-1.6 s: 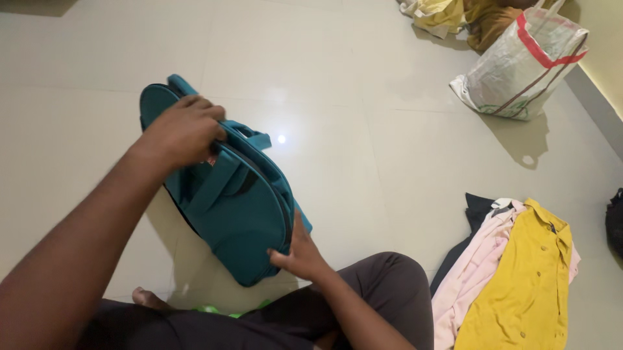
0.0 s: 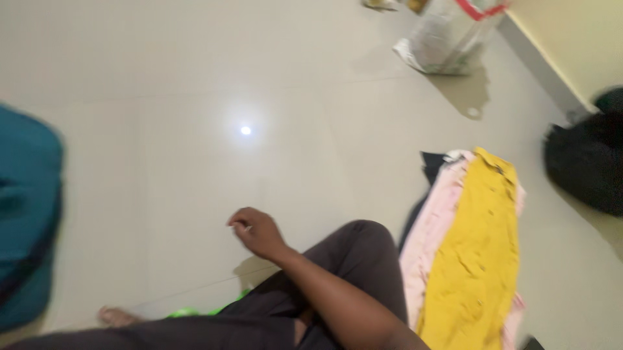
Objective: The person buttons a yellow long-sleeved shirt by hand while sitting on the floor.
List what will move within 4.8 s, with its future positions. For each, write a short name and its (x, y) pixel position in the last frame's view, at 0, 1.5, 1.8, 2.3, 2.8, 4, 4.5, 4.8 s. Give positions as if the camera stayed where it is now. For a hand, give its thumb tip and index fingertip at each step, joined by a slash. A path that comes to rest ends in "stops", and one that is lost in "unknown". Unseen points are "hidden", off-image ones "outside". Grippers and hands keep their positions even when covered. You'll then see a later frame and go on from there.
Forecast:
teal duffel bag: (21, 214) hidden outside stops
yellow long-sleeved shirt: (475, 258) (525, 252) (566, 224) (226, 177) (203, 172) (198, 173) stops
left hand: (65, 262)/(34, 252) (400, 295)/(403, 256) (434, 278)/(440, 257) (220, 216)/(202, 219) (187, 216)/(158, 204) (187, 203)/(199, 200) (186, 199)/(205, 195) (176, 201)/(184, 199)
right hand: (235, 224)/(231, 223) (555, 229)/(552, 222) (570, 146)/(547, 128) (237, 175)/(247, 162) (253, 225)/(267, 205) (235, 192)/(241, 198) (227, 191)/(224, 198) (262, 167)/(256, 171)

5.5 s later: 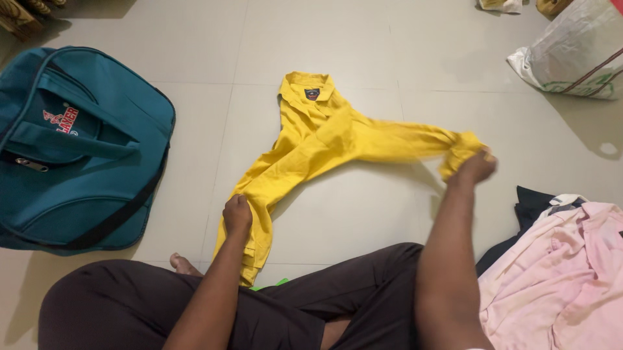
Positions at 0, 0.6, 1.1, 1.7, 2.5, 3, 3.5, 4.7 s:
yellow long-sleeved shirt: (297, 160) (304, 173) (297, 178) (311, 174) (308, 168) (301, 176) (309, 166) (320, 159)
left hand: (240, 195)/(244, 201) (280, 203)/(284, 211) (264, 199)/(252, 192) (302, 205)/(305, 207) (251, 185)/(245, 181) (256, 197)/(254, 195) (266, 144)/(253, 124) (296, 206)/(287, 211)
right hand: (485, 149)/(478, 149) (351, 167)/(361, 168) (322, 221)/(321, 211) (319, 199)/(328, 192) (314, 200)/(329, 199) (340, 180)/(345, 181) (374, 145)/(387, 129) (348, 219)/(364, 210)

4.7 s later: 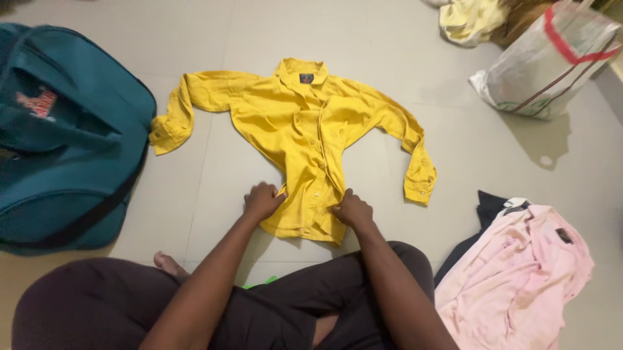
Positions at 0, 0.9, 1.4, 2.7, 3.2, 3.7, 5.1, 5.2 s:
yellow long-sleeved shirt: (307, 148) (288, 149) (295, 147) (289, 155) (278, 151) (272, 140) stops
left hand: (282, 195)/(272, 200) (312, 202)/(307, 208) (297, 186)/(312, 189) (250, 183)/(236, 168) (307, 103)/(300, 86) (296, 91)/(288, 77) (288, 81)/(286, 71) (286, 78)/(283, 69)
right hand: (333, 209)/(349, 200) (320, 203)/(314, 190) (328, 172)/(324, 181) (318, 191)/(327, 172) (287, 206)/(287, 175) (306, 195)/(311, 175) (298, 208)/(295, 184) (298, 208)/(295, 184)

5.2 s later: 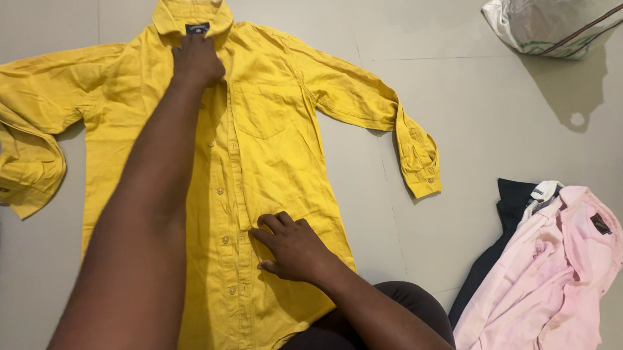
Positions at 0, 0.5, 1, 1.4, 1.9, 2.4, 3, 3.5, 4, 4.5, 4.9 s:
yellow long-sleeved shirt: (217, 158) (215, 160) (202, 180) (194, 180) (193, 188) (198, 187) (201, 174) (197, 181) (207, 187) (201, 183) (201, 205)
left hand: (217, 60)/(210, 46) (213, 42)/(193, 11) (204, 179)/(199, 176) (240, 228)/(219, 221) (224, 266)/(213, 265) (188, 272)/(171, 259) (198, 257)/(168, 228) (196, 254)/(165, 225) (204, 252)/(173, 225) (206, 265)/(166, 234) (176, 321)/(159, 288)
right hand: (261, 269)/(253, 231) (256, 264)/(246, 220) (279, 233)/(284, 194) (287, 229)/(292, 194) (292, 222)/(295, 192) (313, 195)/(320, 178) (375, 159)/(382, 156) (353, 165)/(361, 151) (268, 190)/(279, 157) (280, 214)/(286, 198) (266, 309)/(280, 293)

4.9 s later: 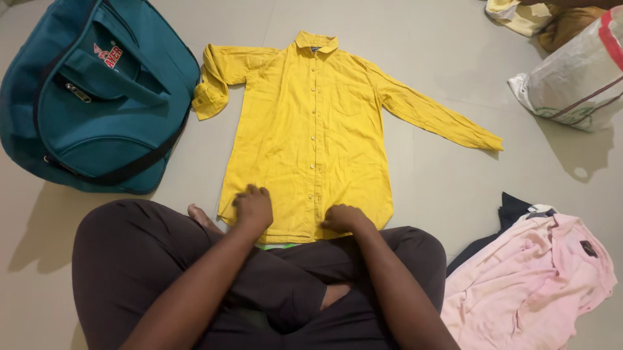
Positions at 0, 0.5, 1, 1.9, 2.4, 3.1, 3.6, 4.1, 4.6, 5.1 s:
left hand: (266, 212)/(263, 189) (296, 228)/(299, 219) (300, 225)/(302, 221) (302, 236)/(304, 231) (244, 190)/(236, 173) (243, 196)/(223, 167) (273, 200)/(261, 167) (288, 212)/(275, 176) (247, 125)/(236, 115) (215, 102)/(208, 93)
right hand: (321, 226)/(330, 225) (319, 228)/(316, 214) (320, 225)/(323, 219) (318, 232)/(322, 226) (345, 202)/(347, 201) (383, 208)/(387, 203) (374, 193)/(385, 179) (339, 200)/(358, 168) (313, 179)/(326, 153) (312, 180)/(323, 155)

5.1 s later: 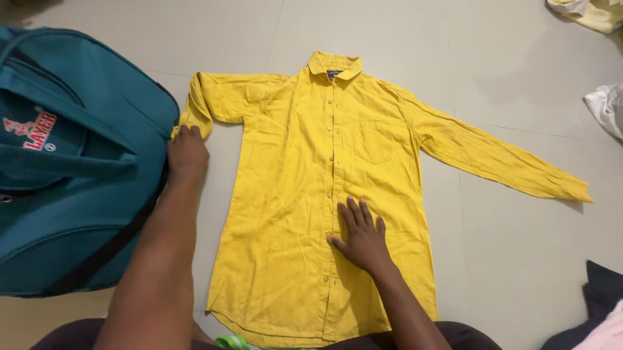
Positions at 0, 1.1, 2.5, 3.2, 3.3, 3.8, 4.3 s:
yellow long-sleeved shirt: (328, 190) (324, 186) (324, 186) (314, 186) stops
left hand: (203, 140)/(193, 129) (344, 129)/(332, 104) (308, 271)/(304, 270) (311, 271)/(309, 267) stops
right hand: (330, 240)/(342, 204) (337, 226)/(351, 199) (335, 286)/(340, 282) (313, 273)/(329, 265) (312, 274)/(330, 263) (319, 270)/(328, 260) (332, 274)/(334, 266)

